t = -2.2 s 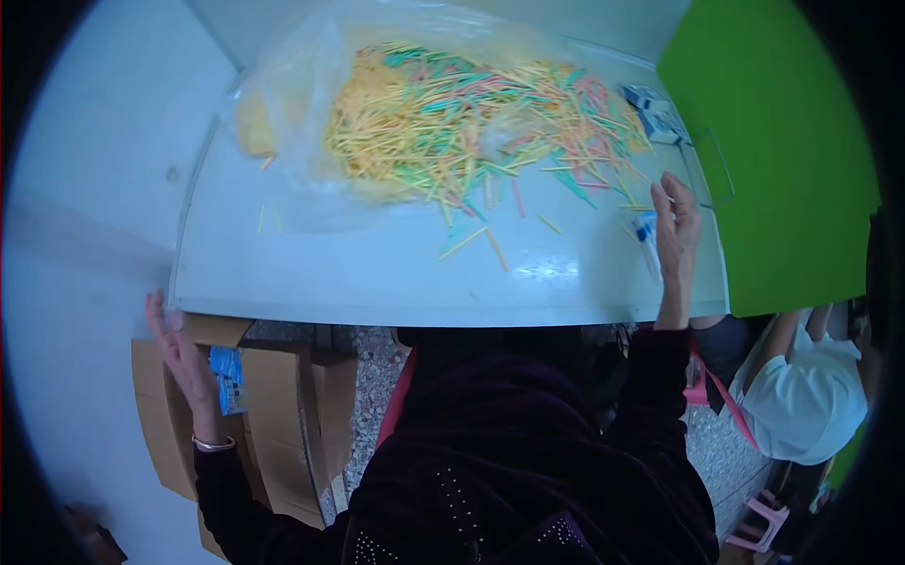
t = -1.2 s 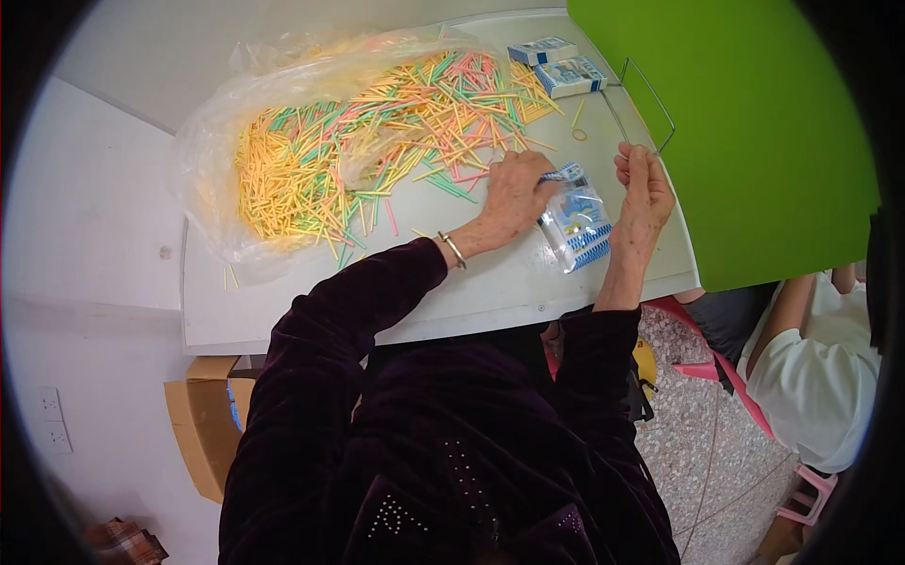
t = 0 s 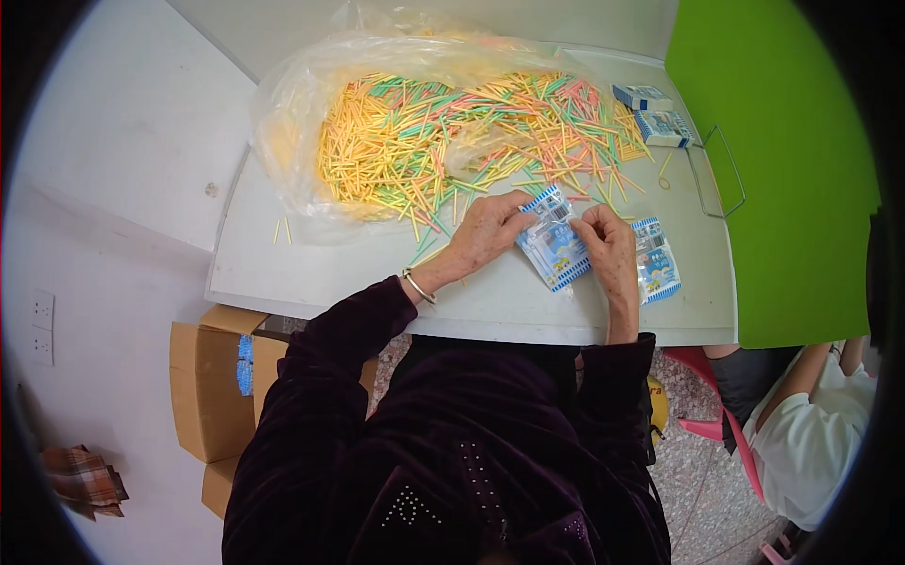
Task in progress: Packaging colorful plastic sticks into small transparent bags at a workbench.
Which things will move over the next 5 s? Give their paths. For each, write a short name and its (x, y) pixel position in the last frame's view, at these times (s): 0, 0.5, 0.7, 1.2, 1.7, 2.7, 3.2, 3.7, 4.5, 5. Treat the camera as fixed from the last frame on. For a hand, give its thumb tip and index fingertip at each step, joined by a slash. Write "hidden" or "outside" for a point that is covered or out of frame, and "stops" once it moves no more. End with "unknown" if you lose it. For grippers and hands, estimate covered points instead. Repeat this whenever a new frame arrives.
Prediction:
small clear bag with blue print: (553, 239) (547, 242) (535, 237) (487, 237) (485, 229) (484, 225) (513, 144) (463, 133) (539, 156) (525, 148)
bunch of green, yellow and pink sticks: hidden hidden hidden hidden hidden (395, 93) (423, 155) (466, 215) (467, 178) (486, 183)
left hand: (535, 224)/(534, 213) (538, 217)/(541, 205) (527, 214)/(527, 203) (476, 213)/(477, 205) (424, 124)/(421, 111) (411, 119)/(413, 103) (434, 141)/(440, 151) (479, 188)/(491, 202) (485, 164)/(492, 158) (492, 162)/(504, 158)
right hand: (576, 224)/(581, 229) (569, 220)/(571, 222) (546, 222)/(555, 226) (501, 237)/(517, 247) (502, 232)/(518, 251) (501, 227)/(518, 249) (524, 160)/(514, 156) (474, 141)/(464, 140) (535, 168)/(514, 157) (529, 161)/(520, 150)

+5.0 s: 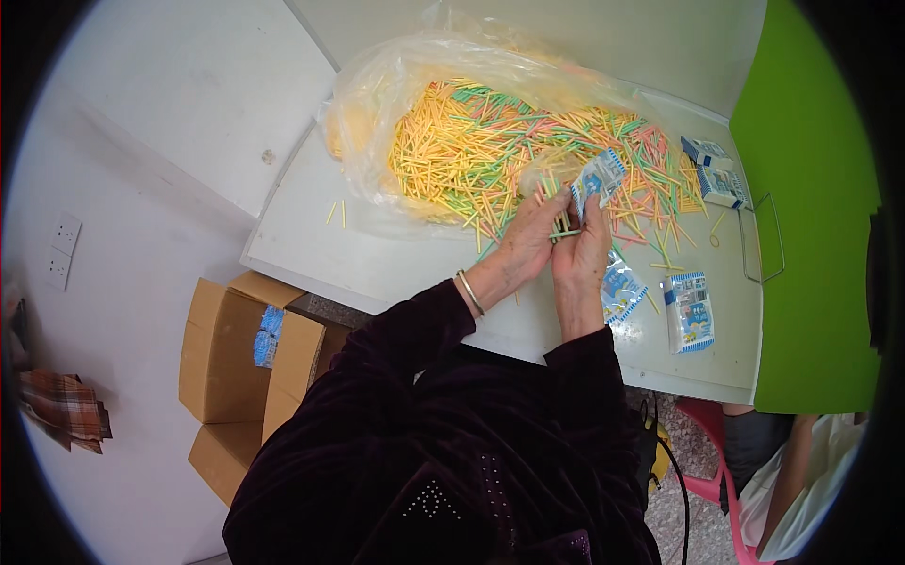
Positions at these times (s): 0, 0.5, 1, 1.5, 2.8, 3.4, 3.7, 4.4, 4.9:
small clear bag with blue print: (597, 182) (550, 213) (551, 234) (547, 241) (608, 214) (577, 228) (568, 232) (550, 252) (548, 253)
bunch of green, yellow and pink sticks: (556, 209) (496, 134) (511, 137) (515, 146) (599, 225) (567, 240) (562, 242) (546, 260) (544, 262)
few green and yellow sticks: hidden (485, 263) (485, 263) (485, 263) (485, 263) (476, 211) (471, 185) (550, 191) (545, 217)
left hand: (565, 190)/(576, 188) (497, 105)/(514, 121) (508, 109)/(546, 140) (529, 130)/(561, 162) (487, 271)/(489, 239) (482, 244)/(498, 223) (470, 203)/(481, 169) (547, 208)/(554, 172) (541, 205)/(544, 202)
right hand: (599, 196)/(591, 184) (568, 219)/(558, 221) (562, 240)/(552, 248) (562, 245)/(558, 259) (608, 228)/(597, 216) (579, 238)/(567, 236) (571, 240)/(558, 237) (560, 253)/(544, 253) (558, 254)/(541, 252)

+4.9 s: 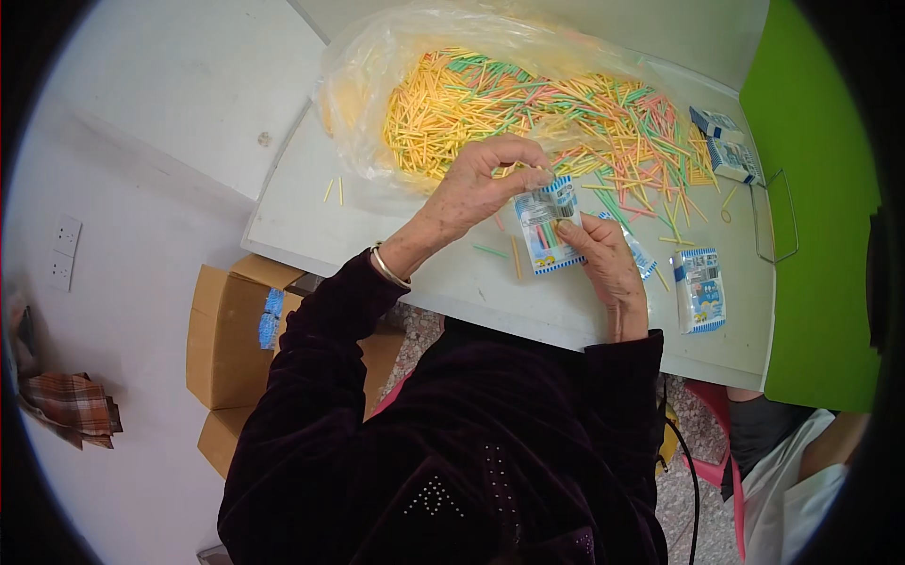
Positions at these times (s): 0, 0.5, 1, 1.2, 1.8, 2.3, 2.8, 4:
small clear bag with blue print: (549, 225) (540, 230) (429, 242) stops
small clear bag with blue print: (632, 250) (632, 250) (608, 248) (606, 252) (588, 226) (557, 242) (556, 234) (562, 227)
bunch of green, yellow and pink sticks: (547, 234) (541, 239) hidden hidden hidden (433, 250) stops
left hand: (541, 174)/(545, 171) (540, 205)/(544, 180) (483, 221)/(487, 195) (552, 232)/(554, 210) (575, 214)/(575, 209) (545, 218)/(547, 213) (499, 162)/(496, 133) (471, 114)/(460, 109)
right hand: (562, 226)/(544, 225) (560, 231)/(547, 225) (620, 260)/(636, 243) (627, 249)/(635, 243) (600, 229)/(610, 218) (570, 233)/(571, 238) (572, 231)/(575, 243) (578, 225)/(576, 241)

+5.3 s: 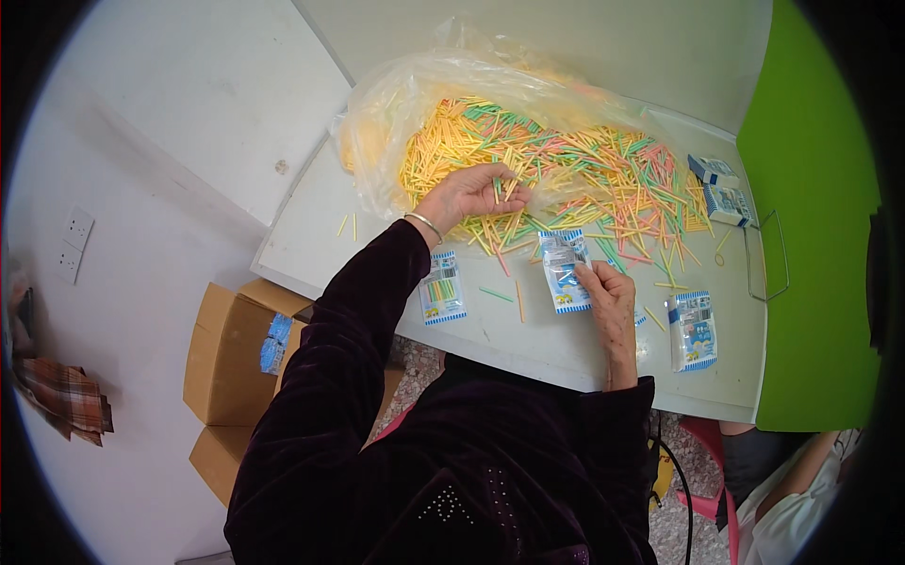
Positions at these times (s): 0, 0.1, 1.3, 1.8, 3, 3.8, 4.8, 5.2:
small clear bag with blue print: (567, 270) (567, 269) (565, 272) (570, 276) (566, 224) (582, 237) (641, 231) (597, 250)
bunch of mostly yellow sticks: (506, 179) (508, 176) (544, 168) (560, 190) (564, 243) (579, 252) (629, 245) (593, 260)
pair of orange and green sticks: (508, 298) (508, 298) (508, 298) (508, 298) (508, 298) (508, 298) (534, 228) (545, 196)
left hand: (512, 173)/(515, 178) (511, 178)/(519, 182) (556, 157)/(571, 176) (580, 188)/(598, 216) (566, 230)/(581, 179) (588, 230)/(596, 192) (508, 305)/(523, 297) (536, 215)/(550, 185)
right hand: (579, 267)/(573, 280) (579, 267)/(573, 280) (577, 269)/(568, 275) (578, 273)/(569, 283) (582, 227)/(571, 227) (580, 253)/(572, 245) (634, 249)/(627, 239) (599, 263)/(589, 260)

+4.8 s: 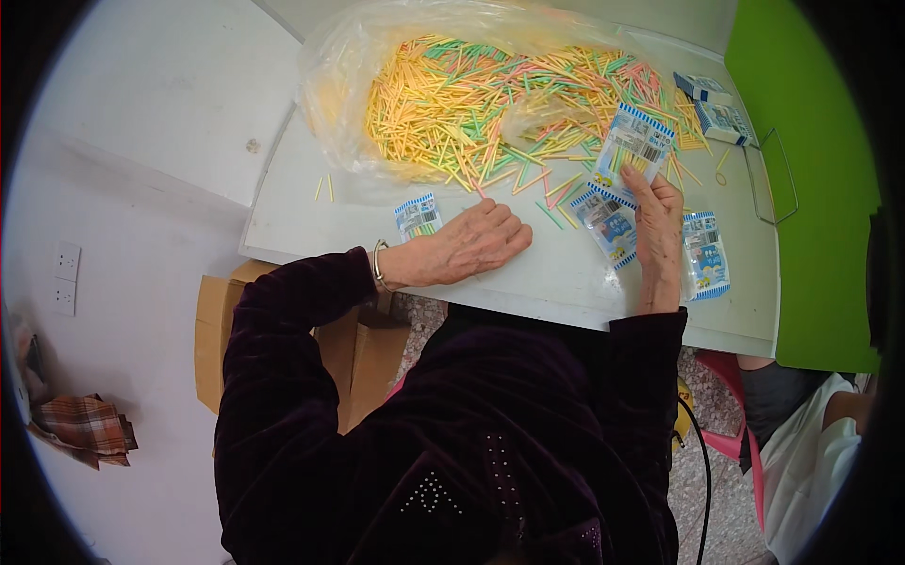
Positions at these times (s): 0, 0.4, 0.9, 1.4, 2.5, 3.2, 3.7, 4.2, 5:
small clear bag with blue print: (632, 150) (586, 172) (562, 192) (565, 202) (638, 169) (594, 186) (592, 192) (588, 185) (595, 189)
bunch of mostly yellow sticks: (621, 167) (583, 185) (565, 206) (564, 215) (629, 186) (587, 201) (580, 206) stops
pair of orange and green sticks: (512, 155) (518, 122) (554, 122) (551, 135) hidden hidden hidden hidden hidden
green plastic stick: (549, 215) (549, 215) hidden hidden (568, 228) (567, 98) (585, 157) hidden hidden
left hand: (497, 243)/(512, 233) (513, 143)/(523, 109) (553, 132)/(559, 98) (535, 121)/(542, 107) (546, 227)/(562, 217) (564, 102)/(566, 77) (578, 158)/(587, 148) (581, 166)/(589, 149) (576, 151)/(580, 151)
right hand: (627, 170)/(618, 160) (589, 187)/(579, 185) (571, 208)/(558, 210) (573, 216)/(558, 222) (650, 183)/(631, 173) (603, 194)/(584, 192) (595, 199)/(575, 198) (590, 199)/(572, 194) (592, 192)/(570, 194)

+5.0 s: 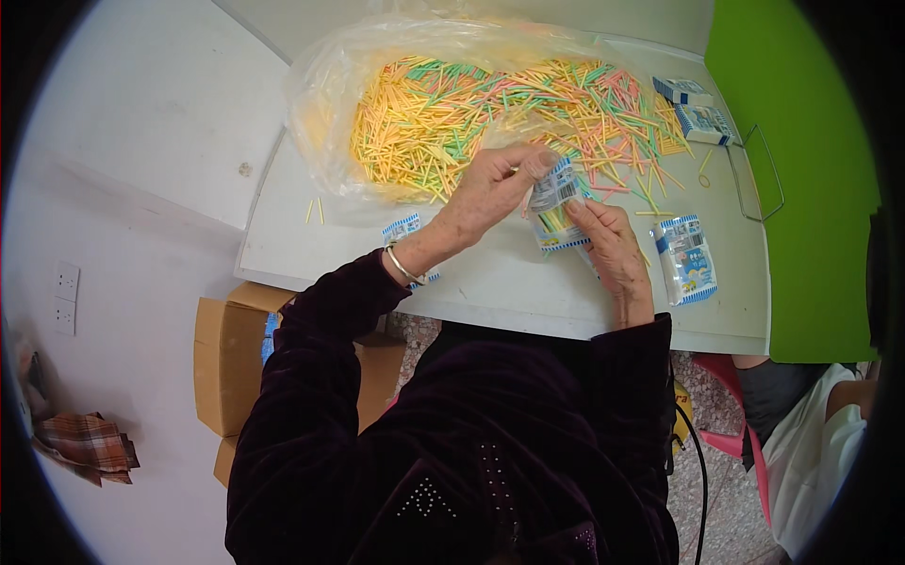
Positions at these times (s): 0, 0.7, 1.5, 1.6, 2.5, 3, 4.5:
small clear bag with blue print: (559, 205) (408, 241) (400, 238) stops
small clear bag with blue print: (589, 237) (588, 231) (571, 197) (571, 204) (632, 194) (604, 202) (625, 196)
bunch of mostly yellow sticks: (557, 220) (411, 252) hidden hidden (408, 254) (408, 254) hidden
left hand: (552, 166)/(557, 164) (409, 224)/(411, 206) (572, 189)/(573, 192) (573, 182)/(578, 181) (559, 245)/(567, 230) (374, 241)/(384, 217) (510, 205)/(489, 176)
right hand: (572, 204)/(550, 207) (598, 245)/(616, 225) (598, 210)/(610, 189) (598, 208)/(606, 186) (655, 196)/(652, 220) (629, 201)/(630, 229) (646, 202)/(637, 222)

